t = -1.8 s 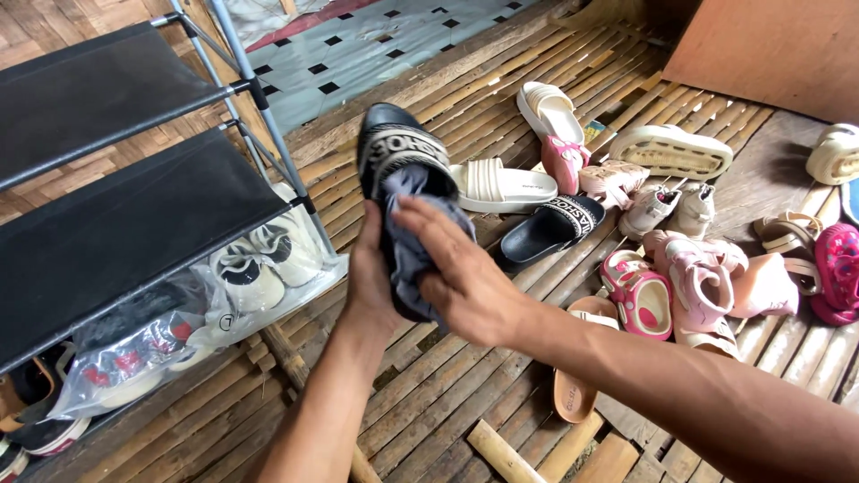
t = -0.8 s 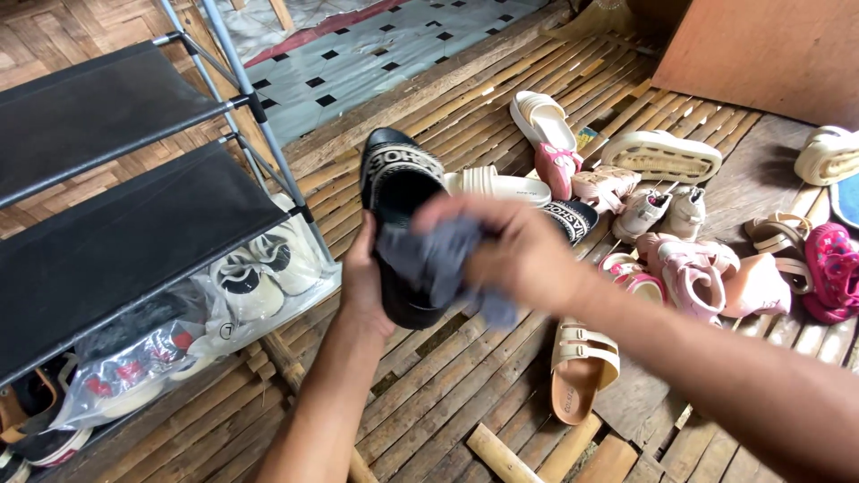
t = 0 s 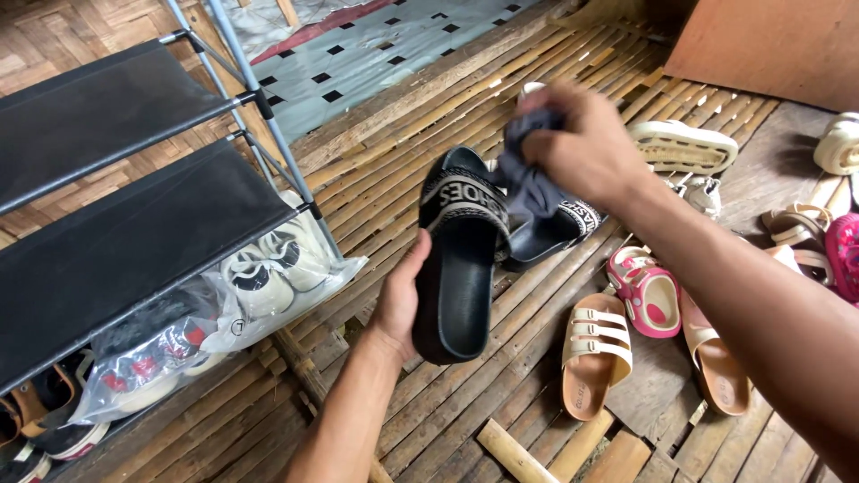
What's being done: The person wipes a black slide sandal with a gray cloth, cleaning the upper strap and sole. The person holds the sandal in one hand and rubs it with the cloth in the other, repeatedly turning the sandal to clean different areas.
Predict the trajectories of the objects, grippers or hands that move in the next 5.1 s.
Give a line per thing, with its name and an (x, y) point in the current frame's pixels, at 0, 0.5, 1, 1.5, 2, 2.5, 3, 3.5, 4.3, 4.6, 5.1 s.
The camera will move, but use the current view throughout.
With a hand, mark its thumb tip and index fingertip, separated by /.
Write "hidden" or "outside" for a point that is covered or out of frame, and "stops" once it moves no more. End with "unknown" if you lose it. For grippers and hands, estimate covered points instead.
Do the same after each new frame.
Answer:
black slide sandal with lettered strap: (459, 255) (472, 267) (452, 265) (452, 291) (468, 298) (454, 253) (423, 242) (419, 247) (423, 252) (437, 252) (417, 238)
gray cloth: (529, 168) (466, 231) (521, 190) (512, 201) (486, 212) (439, 264) (417, 277) (452, 267) (527, 216) (507, 210) (453, 280)
left hand: (422, 231)/(473, 250) (472, 279)/(479, 239) (447, 263)/(458, 257) (438, 290)/(450, 287) (440, 271)/(462, 276) (429, 248)/(453, 250) (396, 248)/(431, 250) (397, 240)/(436, 228) (399, 242)/(431, 242) (412, 243)/(446, 237) (396, 233)/(429, 224)
right hand: (533, 150)/(517, 121) (476, 225)/(452, 206) (541, 131)/(525, 146) (547, 138)/(530, 132) (497, 139)/(494, 132) (452, 296)/(444, 254) (475, 311)/(460, 301) (445, 280)/(453, 251) (527, 197)/(523, 185) (499, 184)/(496, 167) (451, 308)/(444, 250)

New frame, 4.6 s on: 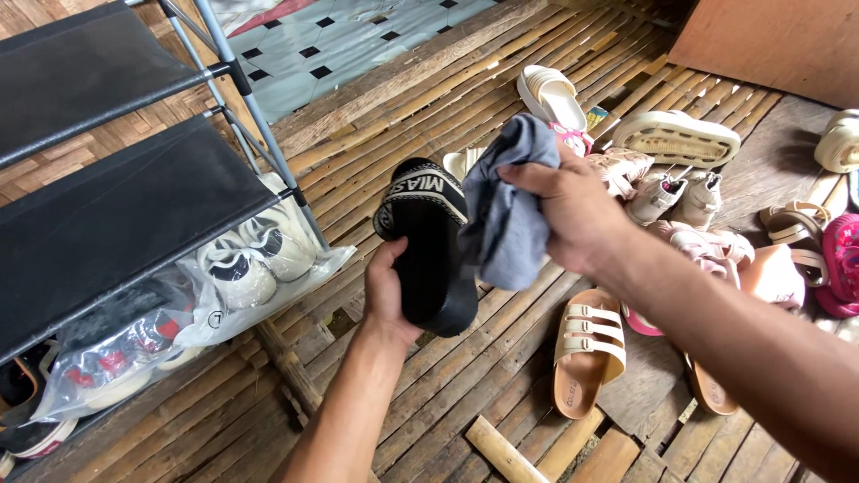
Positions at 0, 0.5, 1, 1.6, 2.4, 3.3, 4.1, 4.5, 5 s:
black slide sandal with lettered strap: (429, 247) (408, 232) (450, 257) (493, 293) (492, 324) (480, 264) (421, 255) (429, 253) (402, 257)
gray cloth: (507, 204) (448, 281) (490, 196) (533, 156) (506, 226) (509, 145) (407, 299) (426, 290) (461, 336)
left hand: (403, 237)/(439, 231) (385, 226)/(421, 217) (430, 243)/(467, 247) (464, 290)/(487, 277) (477, 325)/(473, 254) (411, 236)/(470, 229) (375, 236)/(423, 225) (379, 225)/(432, 222) (350, 234)/(414, 223)
right hand: (499, 176)/(495, 157) (446, 311)/(439, 248) (482, 209)/(488, 174) (531, 158)/(522, 149) (509, 250)/(493, 231) (496, 134)/(512, 101) (438, 311)/(430, 273) (443, 317)/(424, 269) (487, 346)/(438, 323)

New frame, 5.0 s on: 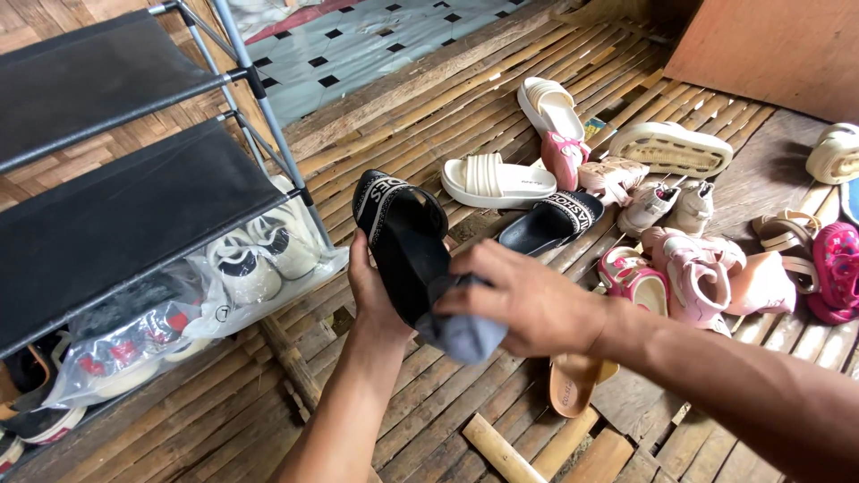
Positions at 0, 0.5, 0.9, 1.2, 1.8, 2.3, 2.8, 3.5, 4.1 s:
black slide sandal with lettered strap: (407, 252) (423, 240) (439, 254) (414, 236) (442, 254) (395, 230) (411, 222) (393, 233) (296, 221)
gray cloth: (463, 325) (443, 292) (435, 242) (407, 229) (422, 225) (425, 286) (489, 239) (460, 249) (356, 226)
left hand: (357, 230)/(419, 220) (375, 219)/(427, 206) (390, 233)/(442, 220) (365, 223)/(421, 208) (392, 236)/(440, 224) (347, 221)/(402, 206) (362, 185)/(422, 177) (344, 198)/(385, 204) (254, 196)/(280, 197)
right hand: (488, 335)/(442, 310) (459, 320)/(449, 259) (456, 268)/(444, 215) (434, 268)/(423, 190) (444, 238)/(438, 196) (464, 289)/(412, 262) (493, 155)/(457, 201) (420, 226)/(436, 229) (311, 216)/(357, 207)

